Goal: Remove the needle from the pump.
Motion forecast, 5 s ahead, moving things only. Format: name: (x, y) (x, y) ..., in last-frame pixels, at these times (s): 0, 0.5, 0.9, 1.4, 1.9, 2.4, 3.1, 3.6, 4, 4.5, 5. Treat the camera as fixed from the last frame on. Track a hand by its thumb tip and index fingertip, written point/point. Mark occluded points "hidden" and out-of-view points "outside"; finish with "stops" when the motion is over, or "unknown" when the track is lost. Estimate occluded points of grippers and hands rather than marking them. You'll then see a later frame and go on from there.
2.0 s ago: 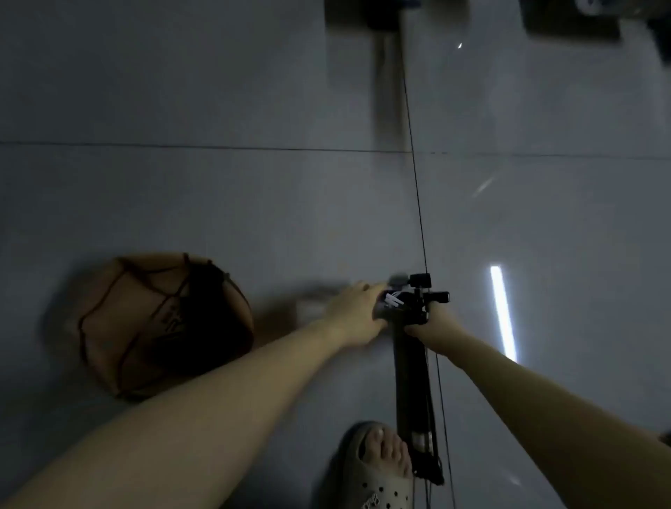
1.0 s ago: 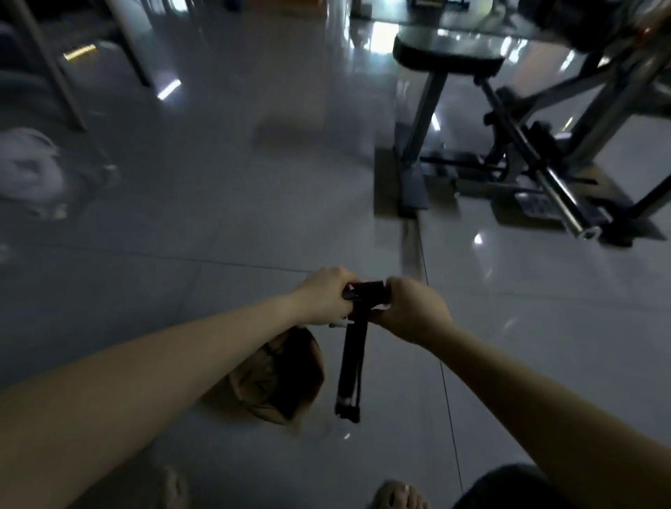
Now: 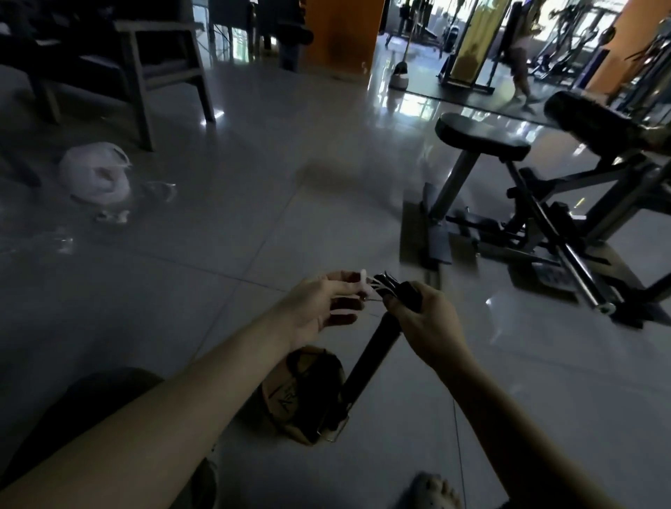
black hand air pump: (372, 355) (376, 335) (386, 340) (398, 342) (412, 344) (434, 335) (440, 321) (427, 317) (411, 338) (393, 361) (399, 370)
left hand: (363, 286)/(371, 285) (372, 304)/(377, 309) (391, 288)/(388, 308) (400, 284)/(393, 307) (411, 295)/(404, 315) (432, 309)/(439, 316) (429, 308)/(428, 312) (420, 323)/(408, 322) (408, 335)/(406, 339) (393, 333)/(388, 332) (389, 336)/(388, 339)
right hand: (386, 295)/(392, 307) (393, 294)/(396, 284) (400, 310)/(402, 304) (409, 310)/(410, 314) (431, 316)/(433, 310) (439, 308)/(435, 311) (439, 306)/(432, 307) (430, 311)/(426, 316) (414, 320)/(419, 321) (395, 350)/(390, 330) (389, 344)/(386, 332)

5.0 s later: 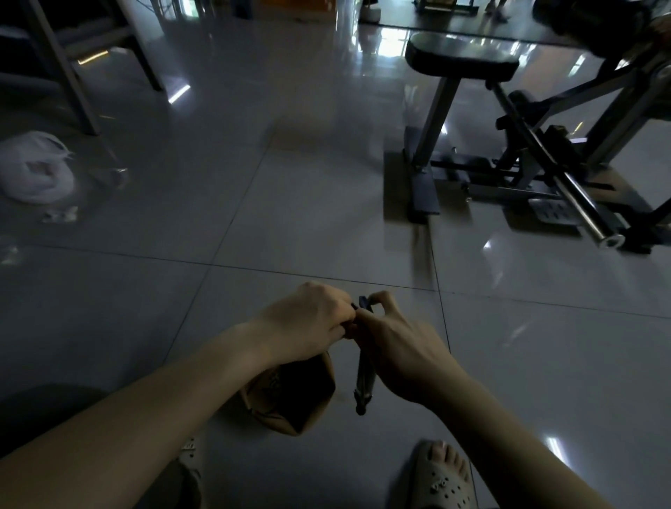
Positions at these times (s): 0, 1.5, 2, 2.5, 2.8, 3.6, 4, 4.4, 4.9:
black hand air pump: (366, 359) (356, 363) (342, 387) (350, 368) (368, 354) (376, 397) (379, 414) (382, 418) (380, 421)
thin metal inflation needle: hidden (342, 291) (357, 306) (350, 297) (355, 275) (323, 349) (320, 359) (318, 369) (319, 374)
left hand: (350, 320)/(351, 323) (333, 280)/(335, 303) (349, 306)/(358, 320) (341, 303)/(342, 320) (348, 279)/(355, 291) (322, 352)/(323, 355) (328, 358)/(330, 361) (315, 377)/(317, 376) (318, 383)/(322, 381)
right hand: (350, 331)/(350, 315) (354, 345)/(357, 329) (356, 328)/(351, 329) (361, 353)/(363, 346) (389, 345)/(387, 341) (372, 340)/(371, 334) (365, 356)/(366, 354) (368, 366)/(371, 345) (376, 375)/(380, 369)

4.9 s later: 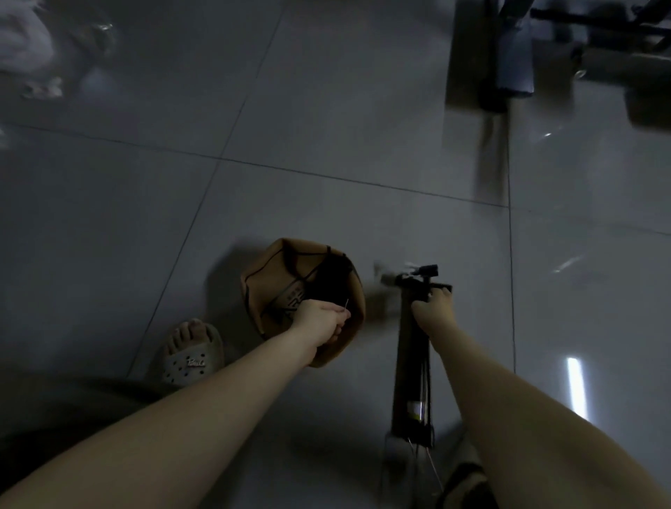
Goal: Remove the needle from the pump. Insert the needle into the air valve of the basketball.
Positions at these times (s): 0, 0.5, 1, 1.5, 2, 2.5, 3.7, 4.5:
thin metal inflation needle: (346, 304) (355, 318) (385, 297) (412, 238) (430, 243) (441, 226) (544, 171) (527, 205)
deflated orange basketball: (303, 301) (303, 301) (299, 296) (315, 311) (308, 322) (357, 288) (385, 206) (383, 295)
left hand: (344, 315)/(350, 314) (358, 322)/(360, 324) (327, 343)/(330, 328) (284, 290)/(297, 289) (343, 255)/(345, 281) (416, 223)/(403, 238) (488, 206)/(444, 187) (523, 254)/(519, 232)
right hand: (416, 308)/(421, 299) (357, 319)/(354, 325) (384, 300)/(379, 308) (414, 243)/(409, 260) (435, 251)/(420, 262) (450, 230)/(435, 244) (534, 195)/(511, 194) (524, 212)/(495, 235)

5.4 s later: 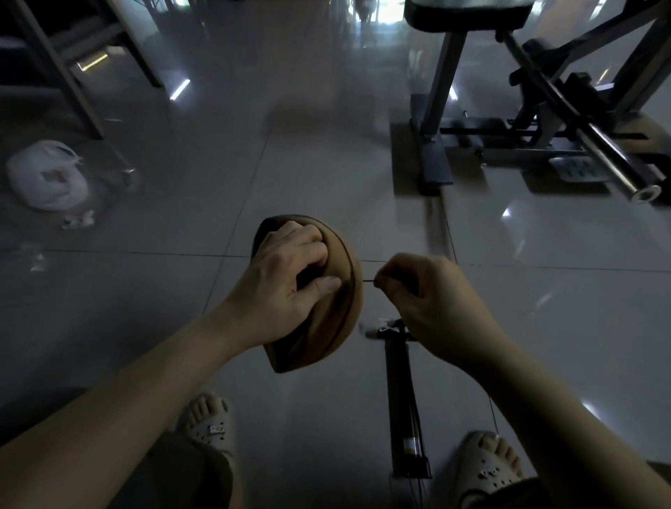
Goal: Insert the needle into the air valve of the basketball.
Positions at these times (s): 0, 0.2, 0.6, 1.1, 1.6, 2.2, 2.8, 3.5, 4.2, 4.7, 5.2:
thin metal inflation needle: (369, 280) (370, 276) (370, 278) (369, 280) (370, 282) (356, 293) (347, 291) (357, 292) hidden hidden (363, 266)
deflated orange basketball: (308, 292) (323, 296) (318, 294) (320, 297) (322, 300) (290, 301) (297, 302) (307, 321) (299, 335) (294, 322) (345, 318)
left hand: (337, 273)/(313, 274) (345, 282)/(323, 281) (345, 275)/(320, 274) (346, 279)/(322, 278) (347, 282)/(323, 281) (344, 293)/(332, 300) (334, 283)/(317, 290) (344, 287)/(324, 298) (329, 280)/(314, 301) (336, 281)/(324, 297) (341, 260)/(322, 278)
right hand: (377, 278)/(369, 281) (377, 275)/(373, 276) (376, 276)/(374, 278) (375, 278)/(373, 283) (374, 281)/(372, 285) (356, 300)/(364, 308) (347, 293)/(346, 301) (354, 297)/(360, 314) (346, 309)/(344, 314) (357, 290)/(351, 321) (336, 320)/(362, 249)

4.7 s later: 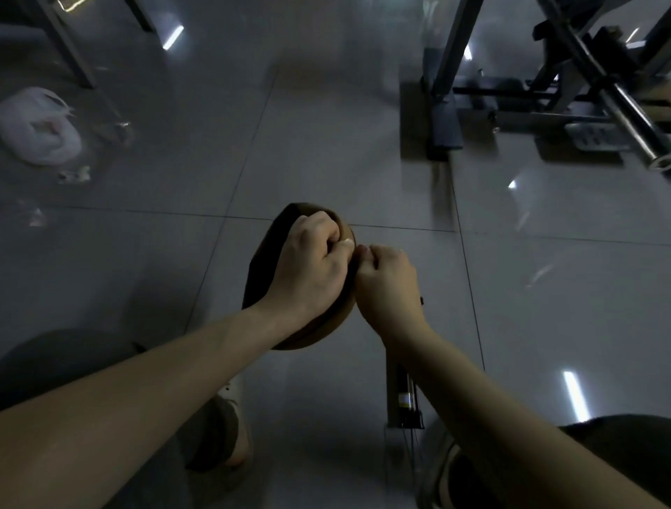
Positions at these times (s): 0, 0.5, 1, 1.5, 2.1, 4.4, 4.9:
thin metal inflation needle: hidden (372, 223) (360, 235) (387, 272) (379, 257) hidden hidden
deflated orange basketball: (301, 277) (352, 275) (317, 324) (358, 343) (356, 344) hidden hidden
left hand: (344, 239)/(331, 253) (349, 217)/(330, 234) (346, 226)/(324, 217) (366, 284)/(369, 267) (384, 276)/(350, 269) unknown
right hand: (365, 248)/(358, 278) (344, 276)/(371, 207) (328, 257)/(342, 256) (379, 281)/(369, 281) (382, 248)/(386, 263) unknown

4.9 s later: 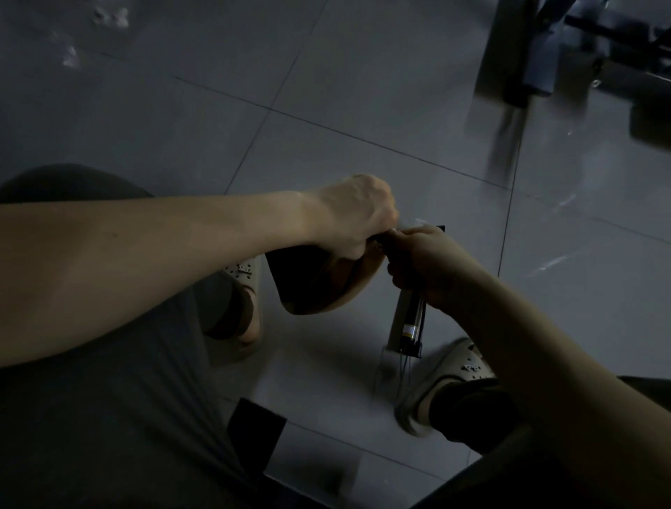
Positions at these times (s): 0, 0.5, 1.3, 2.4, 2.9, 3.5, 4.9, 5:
thin metal inflation needle: hidden (393, 209) (393, 190) (385, 210) (389, 202) (396, 196) hidden hidden
deflated orange basketball: hidden (336, 257) (356, 306) (393, 313) (399, 308) (406, 303) (322, 367) (324, 366)

